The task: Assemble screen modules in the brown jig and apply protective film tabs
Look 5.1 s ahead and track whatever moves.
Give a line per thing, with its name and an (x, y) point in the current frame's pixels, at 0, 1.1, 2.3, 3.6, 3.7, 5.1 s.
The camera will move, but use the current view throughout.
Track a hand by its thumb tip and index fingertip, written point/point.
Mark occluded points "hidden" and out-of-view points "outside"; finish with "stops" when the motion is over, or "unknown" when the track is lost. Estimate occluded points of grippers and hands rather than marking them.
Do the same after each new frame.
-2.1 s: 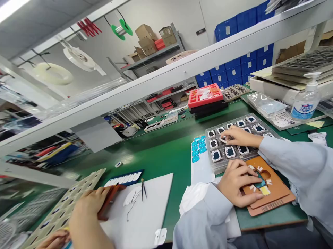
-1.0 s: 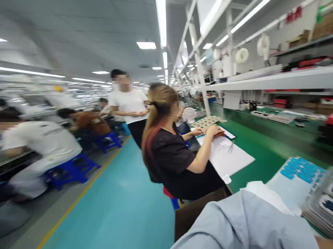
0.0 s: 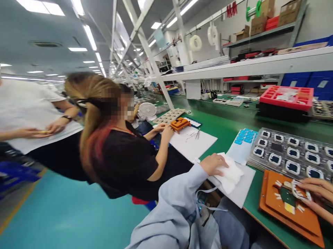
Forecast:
white-framed screen module: (302, 192) (297, 195) (284, 198) (274, 146) stops
white wiping cloth: (228, 173) (217, 158) stops
left hand: (223, 175)/(228, 167) (280, 182)/(280, 172) (287, 205)/(286, 184) (244, 138)/(243, 138) (242, 145)/(238, 141) (241, 140)/(241, 138)
right hand: (308, 200)/(301, 189) (303, 198)/(298, 185) (289, 201)/(290, 192) (299, 191)/(292, 187) stops

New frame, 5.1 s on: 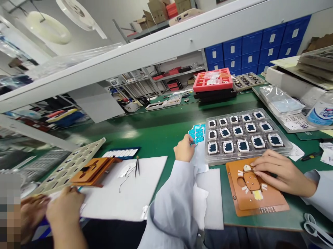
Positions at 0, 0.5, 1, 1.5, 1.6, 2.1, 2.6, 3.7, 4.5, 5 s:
white-framed screen module: (234, 120) (234, 120) (234, 120) (234, 120) (234, 120) (235, 119) (247, 167) (255, 167) (252, 176) (251, 177)
blue protective film tab: (191, 137) (214, 153) (254, 182) (255, 183) (255, 183) (251, 181) (248, 182) (253, 182) (253, 179) (251, 179)
left hand: (194, 144)/(193, 142) (249, 184)/(260, 185) (256, 195)/(254, 185) (260, 209)/(258, 187) (260, 210)/(257, 188) (254, 203)/(252, 185) (256, 209)/(256, 185) (254, 207)/(255, 186) (256, 197)/(247, 174) (258, 196)/(246, 168)
right hand: (259, 171)/(254, 173) (259, 170)/(253, 171) (258, 171)/(252, 171) (250, 150)/(245, 150) (243, 138)/(236, 137) (229, 124)/(230, 121) (259, 165)/(255, 166) (263, 176)/(258, 169) (265, 183)/(254, 174) (263, 186)/(253, 176)

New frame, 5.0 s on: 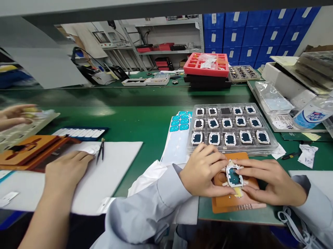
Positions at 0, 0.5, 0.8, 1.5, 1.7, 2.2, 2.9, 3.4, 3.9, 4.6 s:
white-framed screen module: (234, 175) (234, 175) (235, 176) (240, 179) (249, 181) (259, 173) (282, 189) (274, 191) (265, 190) (261, 191)
blue protective film tab: (234, 177) (234, 177) (234, 178) (238, 179) (244, 180) (255, 170) (272, 183) (268, 185) (263, 184) (260, 185)
backing sheet of blue film tabs: (177, 136) (177, 136) (177, 136) (177, 136) (177, 136) (182, 133) stops
left hand: (238, 195)/(230, 164) (237, 191)/(231, 167) (236, 190)/(229, 170) (241, 200)/(230, 178) (241, 197)/(244, 173) (181, 123)/(178, 119) (183, 127)/(178, 123) (184, 128)/(178, 121) (182, 128)/(175, 122) (182, 129)/(178, 119)
right hand: (245, 185)/(237, 174) (243, 185)/(238, 175) (242, 185)/(238, 179) (244, 188)/(244, 177) (245, 193)/(246, 169) (268, 184)/(251, 158) (281, 207)/(271, 166) (277, 207)/(261, 168) (273, 201)/(256, 168) (269, 200)/(254, 168)

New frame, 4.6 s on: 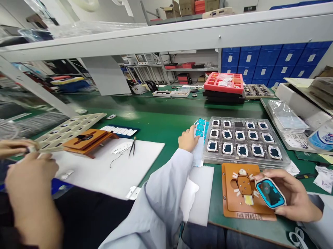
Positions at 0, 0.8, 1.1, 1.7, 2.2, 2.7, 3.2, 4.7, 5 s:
white-framed screen module: (270, 193) (269, 192) (270, 185) (271, 181) (270, 180) (255, 134) (238, 124) stops
white-framed screen module: (227, 123) (227, 123) (227, 123) (227, 123) (227, 123) (227, 123) (227, 123) hidden (255, 177)
blue protective film tab: (270, 193) (269, 192) (269, 185) (269, 182) (269, 181) (253, 134) hidden hidden hidden
blue protective film tab: hidden (193, 127) (214, 145) (246, 186) stops
left hand: (199, 136)/(196, 128) (195, 131)/(193, 124) (215, 140)/(216, 141) (241, 191)/(243, 183) (244, 201)/(242, 188) (243, 211)/(247, 194) (242, 211)/(245, 192) (243, 211)/(246, 193) (243, 208)/(247, 191)
right hand: (278, 208)/(265, 176) (276, 206)/(264, 176) (273, 200)/(265, 170) (272, 197)/(263, 168) (271, 195)/(263, 167) (250, 139)/(254, 128) (235, 125)/(236, 122) unknown

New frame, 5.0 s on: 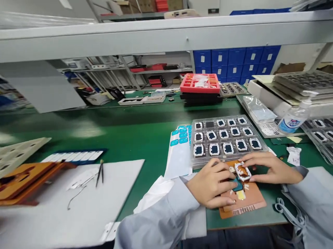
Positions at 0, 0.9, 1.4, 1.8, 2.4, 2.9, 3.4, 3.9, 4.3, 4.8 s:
white-framed screen module: (242, 171) (235, 181) (236, 181) (241, 178) (247, 171) (247, 174) (238, 148) (209, 125) stops
white-framed screen module: (199, 137) (199, 137) (199, 137) (199, 137) (199, 137) (199, 137) (199, 137) (199, 137) (198, 138) (226, 135)
blue protective film tab: (237, 185) (235, 182) (236, 182) (240, 178) (247, 171) (246, 174) (237, 147) hidden hidden hidden
blue protective film tab: hidden hidden hidden hidden hidden hidden hidden (187, 140) (190, 139) (220, 162)
backing sheet of blue film tabs: (179, 150) (179, 150) (179, 150) (179, 150) (183, 148) (182, 147) (182, 149) (184, 146) (186, 148) (182, 149)
left hand: (237, 205)/(238, 187) (241, 198)/(233, 171) (243, 197)/(236, 171) (233, 179)/(233, 167) (180, 137)/(177, 134) (181, 141)/(174, 137) (174, 138)/(171, 137) (187, 135)/(184, 135) (189, 136)/(191, 136) (216, 164)/(222, 156)
right hand: (249, 179)/(243, 168) (242, 192)/(236, 177) (241, 191)/(238, 177) (251, 190)/(246, 169) (256, 185)/(241, 159) (256, 183)/(241, 160) (238, 154)/(237, 139) (206, 128)/(206, 123) (198, 148)/(198, 144) (226, 137)/(222, 133)

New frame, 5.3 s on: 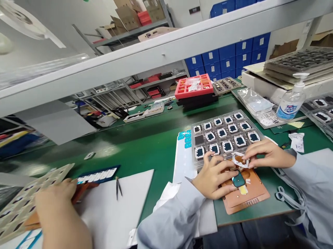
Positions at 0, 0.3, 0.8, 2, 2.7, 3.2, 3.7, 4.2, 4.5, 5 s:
white-framed screen module: (240, 160) (242, 164) (243, 164) (236, 176) (240, 177) (244, 170) (244, 171) (236, 158) (206, 136) (200, 137)
blue protective film tab: (238, 180) (238, 180) (238, 179) (237, 177) (238, 178) (243, 170) (243, 171) (236, 158) (204, 137) hidden
left hand: (237, 189)/(239, 175) (238, 193)/(240, 177) (235, 188)/(241, 180) (242, 188)/(232, 170) (249, 199)/(242, 163) (239, 181)/(239, 172) (188, 143)/(182, 142) (191, 145)/(184, 140) (189, 145)/(184, 140) (186, 145)/(182, 139)
right hand: (248, 166)/(242, 162) (249, 174)/(244, 171) (248, 172)/(242, 163) (243, 187)/(237, 173) (241, 187)/(240, 168) (249, 182)/(242, 161) (248, 178)/(242, 162) (237, 165)/(234, 148) (205, 143)/(202, 133) (196, 133)/(197, 131)

